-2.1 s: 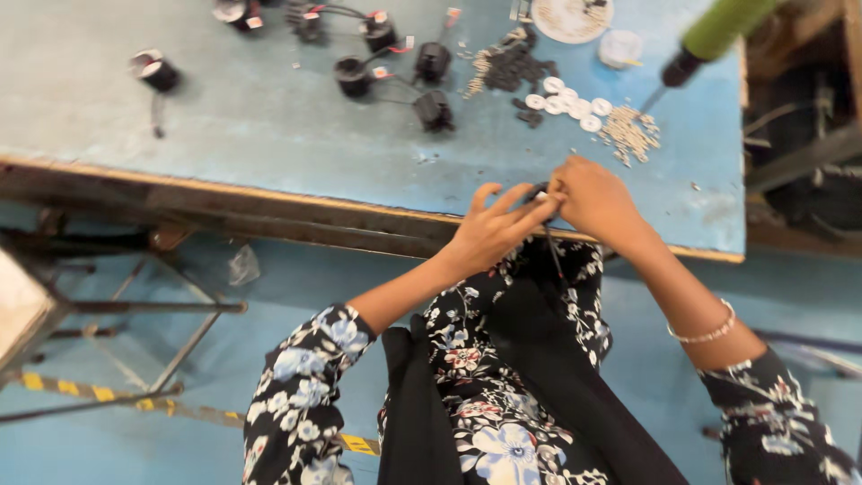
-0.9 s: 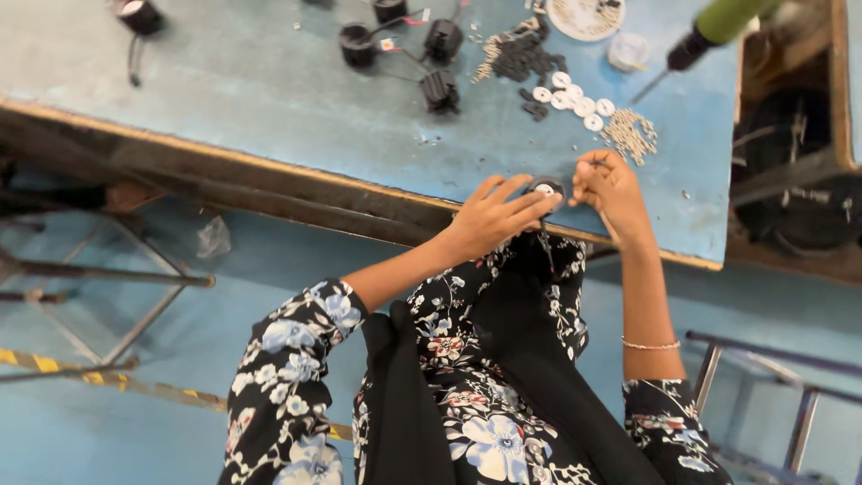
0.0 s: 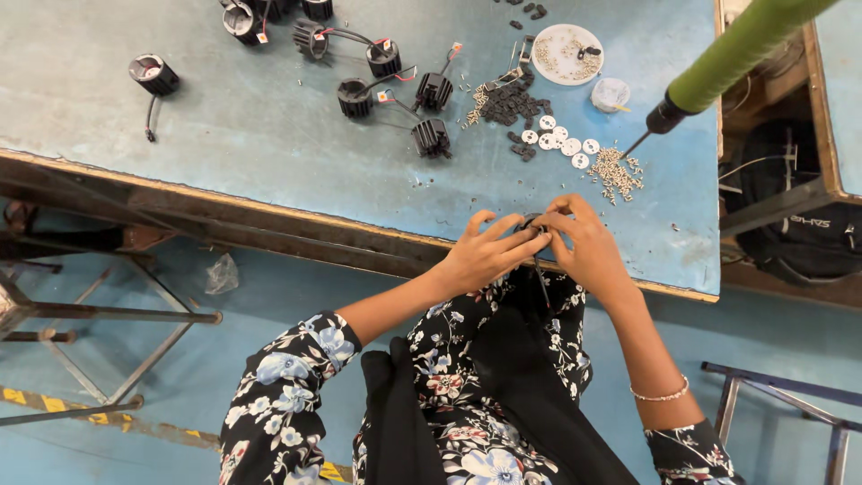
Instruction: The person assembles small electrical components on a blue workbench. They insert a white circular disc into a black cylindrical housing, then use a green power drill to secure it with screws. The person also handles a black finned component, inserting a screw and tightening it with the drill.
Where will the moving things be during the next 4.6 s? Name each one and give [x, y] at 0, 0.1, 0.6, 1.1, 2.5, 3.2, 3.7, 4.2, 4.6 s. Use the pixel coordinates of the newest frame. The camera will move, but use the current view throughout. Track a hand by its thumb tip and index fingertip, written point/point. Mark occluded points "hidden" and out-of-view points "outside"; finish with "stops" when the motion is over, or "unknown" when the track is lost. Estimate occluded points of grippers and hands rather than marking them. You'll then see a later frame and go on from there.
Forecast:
black cylindrical housing: [535, 226] [536, 227] [533, 229] [519, 227] [548, 258] [544, 236] [522, 225] stops
white circular disc: [531, 226] [531, 227] [531, 228] [521, 225] [548, 254] [545, 237] hidden hidden hidden
left hand: [524, 255]/[546, 233] [526, 256]/[544, 233] [526, 262]/[542, 233] [523, 252]/[529, 206] [537, 288]/[549, 258] [519, 256]/[545, 231] [508, 254]/[534, 225] [506, 255]/[540, 223] [509, 251]/[534, 216]
right hand: [550, 235]/[538, 222] [549, 234]/[537, 222] [569, 221]/[558, 211] [567, 224]/[559, 218] [550, 290]/[559, 232] [533, 258]/[550, 213] [524, 254]/[527, 223] stops

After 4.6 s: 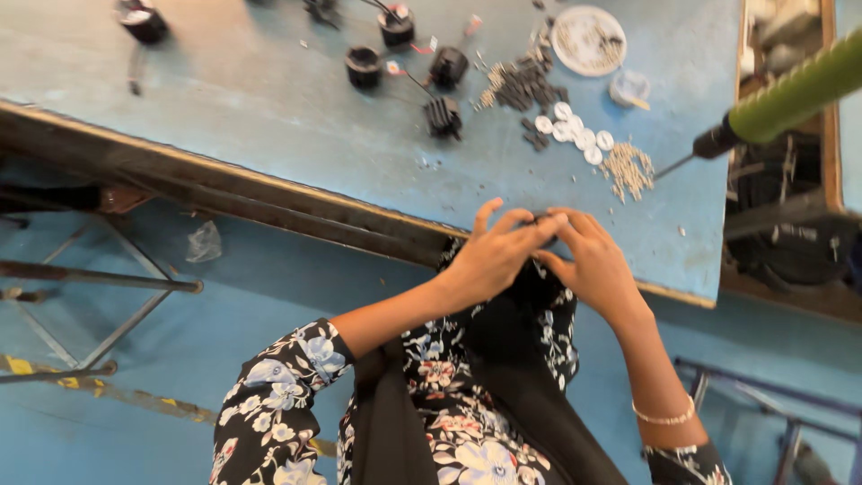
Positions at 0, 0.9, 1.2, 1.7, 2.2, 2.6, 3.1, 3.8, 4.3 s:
left hand: [526, 248]/[559, 216] [532, 254]/[540, 204] [536, 253]/[528, 195] [541, 256]/[528, 202] [543, 254]/[534, 206] [526, 247]/[533, 214] [515, 246]/[523, 221] [523, 237]/[528, 222] [532, 247]/[538, 237]
right hand: [540, 255]/[548, 220] [548, 241]/[548, 220] [548, 228]/[546, 223] [544, 235]/[542, 232] [542, 227]/[549, 225] [542, 226]/[547, 222] [539, 226]/[543, 224] [544, 223]/[544, 218] [547, 230]/[558, 233]

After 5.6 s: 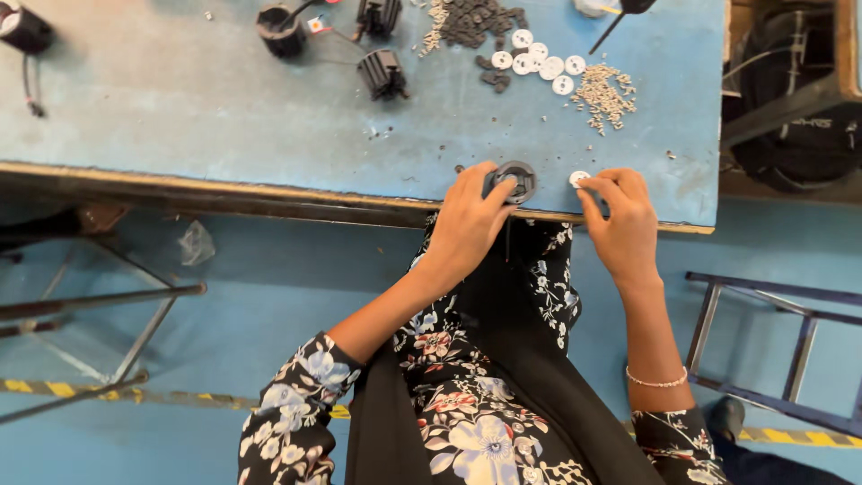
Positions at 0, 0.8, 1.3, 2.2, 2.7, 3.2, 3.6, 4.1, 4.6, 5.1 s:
black cylindrical housing: [512, 182] [516, 191] [514, 199] [516, 198] [520, 197] stops
white circular disc: [579, 179] [580, 188] [535, 191] [517, 195] [519, 197] [515, 195] [520, 191] stops
left hand: [511, 209]/[510, 180] [511, 221]/[501, 183] [500, 225]/[504, 192] [510, 225]/[507, 188] [513, 229]/[517, 195] [505, 223]/[513, 194] [507, 221]/[518, 186] [506, 223]/[521, 196] [505, 223]/[519, 191] [505, 220]/[521, 188]
right hand: [581, 194]/[584, 182] [576, 200]/[581, 179] [532, 205]/[539, 182] [519, 204]/[520, 185] [572, 160]/[568, 159] [521, 232]/[526, 174] [510, 225]/[524, 179] [516, 226]/[525, 180] stops

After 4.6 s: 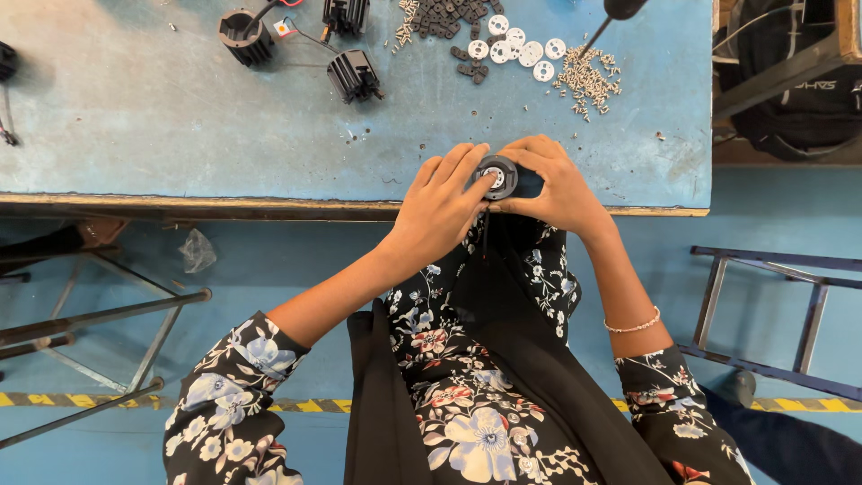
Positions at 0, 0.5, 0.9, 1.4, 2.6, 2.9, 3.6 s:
black cylindrical housing: [496, 176] [496, 175] [495, 189] [494, 197] [502, 185] [504, 181] [509, 183]
green power screwdriver: [622, 8] [622, 8] [622, 8] [622, 8] [622, 8] [622, 8] outside
left hand: [482, 208]/[491, 174] [481, 206]/[493, 171] [474, 210]/[487, 181] [471, 221]/[482, 189] [488, 213]/[496, 179] [492, 213]/[499, 178] [497, 210]/[500, 192]
right hand: [495, 207]/[499, 160] [494, 206]/[499, 159] [508, 211]/[490, 166] [509, 219]/[486, 177] [611, 111]/[610, 109] [625, 97]/[617, 87] [635, 92]/[645, 94]

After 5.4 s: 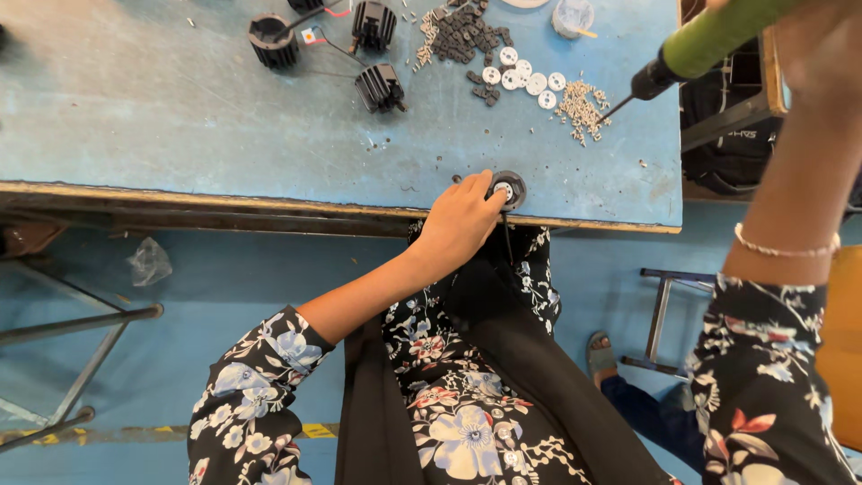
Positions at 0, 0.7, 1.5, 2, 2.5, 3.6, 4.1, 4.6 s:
black cylindrical housing: [506, 190] [508, 197] [509, 200] [509, 199] [509, 197] [518, 177] stops
white circular disc: [504, 191] [505, 198] [506, 201] [506, 198] [505, 196] [516, 177] stops
green power screwdriver: hidden [682, 148] [642, 135] [635, 132] [633, 129] [813, 168] [801, 212] [799, 204]
left hand: [490, 219]/[499, 195] [488, 220]/[499, 195] [490, 225]/[500, 199] [490, 223]/[500, 196] [489, 221]/[498, 195] [517, 206]/[513, 177] stops

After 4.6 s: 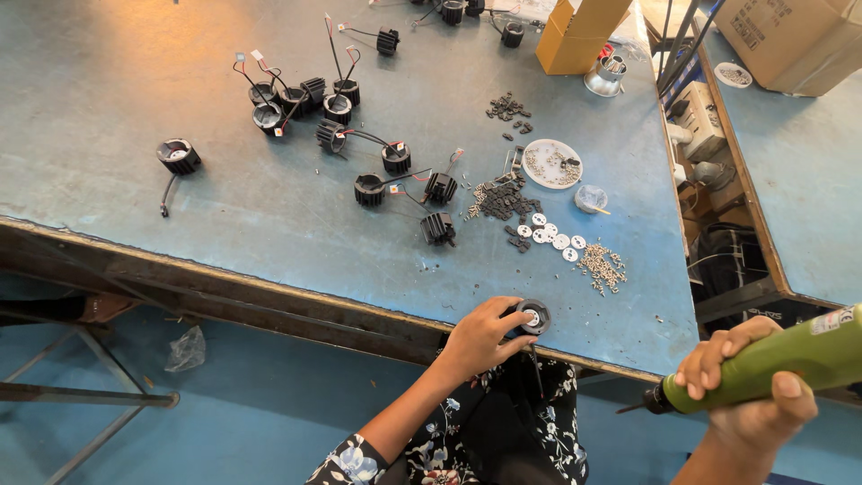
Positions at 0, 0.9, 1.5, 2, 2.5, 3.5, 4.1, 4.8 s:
black cylindrical housing: [532, 318] [531, 314] [530, 309] [527, 305] [525, 304] stops
white circular disc: [531, 318] [529, 316] [530, 311] [525, 305] [525, 306] [518, 304] stops
green power screwdriver: [768, 361] [774, 368] [771, 362] [764, 366] [769, 366] [727, 369] [735, 369] [736, 375]
left hand: [533, 341]/[528, 317] [532, 338]/[528, 313] [530, 333]/[527, 307] [528, 328]/[523, 304] [527, 327]/[523, 303] [521, 329]/[516, 304] stops
right hand: [783, 376]/[732, 364] [781, 383]/[731, 370] [779, 379]/[729, 366] [779, 379]/[730, 366] [777, 378]/[729, 367] [793, 374]/[728, 359] [803, 365]/[737, 353] [783, 368]/[730, 363]

